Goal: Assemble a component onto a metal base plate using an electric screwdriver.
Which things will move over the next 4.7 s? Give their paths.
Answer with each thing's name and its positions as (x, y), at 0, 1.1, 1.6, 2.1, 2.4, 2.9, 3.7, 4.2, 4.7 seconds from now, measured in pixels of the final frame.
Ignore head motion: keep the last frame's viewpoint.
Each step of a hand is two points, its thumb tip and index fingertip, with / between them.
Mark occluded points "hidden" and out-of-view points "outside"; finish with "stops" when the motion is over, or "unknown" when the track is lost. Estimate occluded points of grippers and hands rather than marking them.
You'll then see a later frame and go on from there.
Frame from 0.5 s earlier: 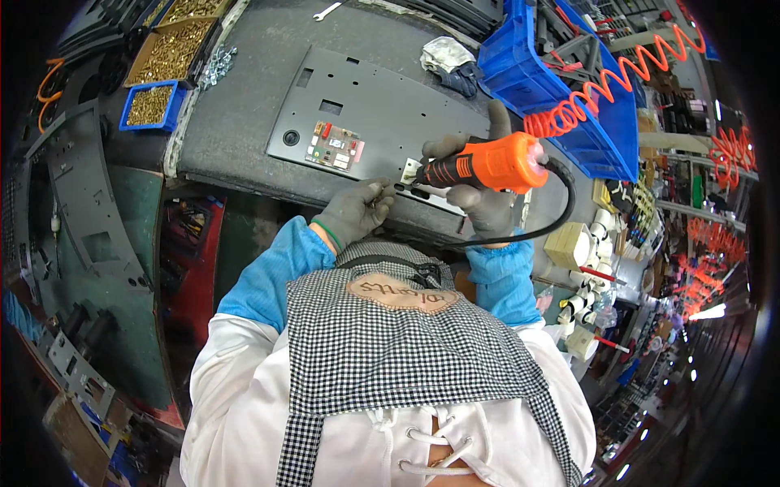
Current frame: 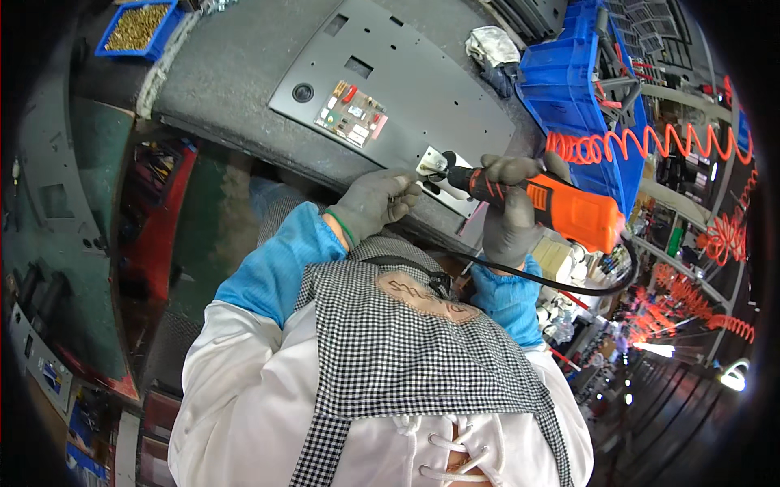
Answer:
orange electric screwdriver: (541, 202) (524, 195) (522, 191) (531, 176) (526, 190) (524, 172) (594, 246) (579, 230) (544, 205)
left hand: (401, 179)/(415, 180) (405, 184)/(418, 181) (391, 180)/(407, 178) (384, 178)/(400, 180) (390, 177)/(405, 178) (394, 156)/(407, 167) (410, 139)/(417, 159) (408, 129)/(413, 148) (397, 140)/(404, 155)
right hand: (506, 183)/(549, 151) (499, 196)/(544, 146) (494, 185)/(539, 136) (498, 165)/(546, 129) (501, 189)/(545, 138) (486, 162)/(528, 139) (605, 253)/(615, 196) (598, 234)/(598, 195) (530, 175)/(564, 171)

